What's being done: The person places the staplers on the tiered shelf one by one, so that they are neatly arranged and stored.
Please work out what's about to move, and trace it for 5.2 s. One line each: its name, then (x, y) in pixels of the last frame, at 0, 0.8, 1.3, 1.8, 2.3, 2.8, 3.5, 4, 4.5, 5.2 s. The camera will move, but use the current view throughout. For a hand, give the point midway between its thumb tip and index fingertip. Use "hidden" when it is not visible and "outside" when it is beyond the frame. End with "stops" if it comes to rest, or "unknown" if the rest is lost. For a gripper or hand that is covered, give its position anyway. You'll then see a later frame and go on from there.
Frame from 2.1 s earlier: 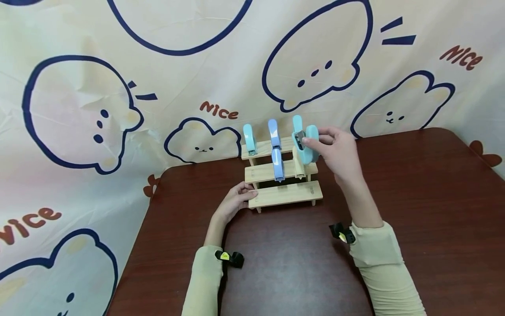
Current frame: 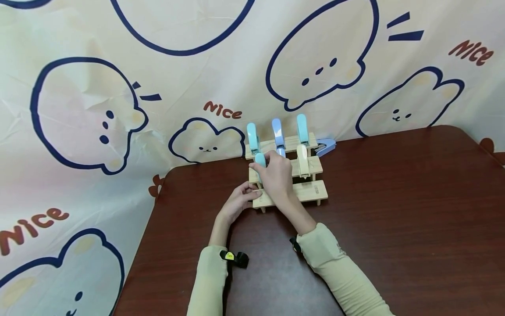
periwinkle blue stapler: (327, 146) (327, 146) (327, 146) (327, 146) (326, 146) (326, 145) (330, 158) (345, 169) (355, 155) (349, 163)
right hand: (250, 164) (252, 166) (254, 166) (257, 157) (309, 127) (327, 141) (329, 154) (339, 164) (352, 151) (350, 164)

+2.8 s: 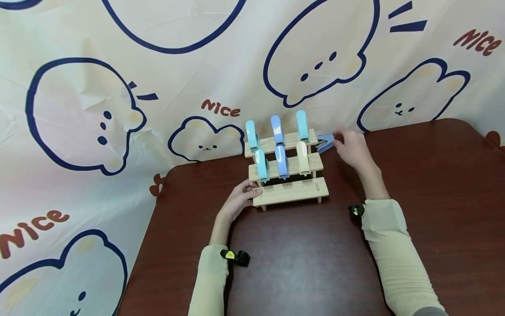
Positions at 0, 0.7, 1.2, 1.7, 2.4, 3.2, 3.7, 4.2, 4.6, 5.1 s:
periwinkle blue stapler: (327, 142) (330, 155) (347, 165) (357, 152) (351, 160) (362, 148) (359, 154) (358, 156) (361, 156) (355, 155)
right hand: (328, 138) (330, 150) (340, 160) (354, 147) (352, 161) (353, 144) (354, 146) (355, 148) (357, 149) (353, 147)

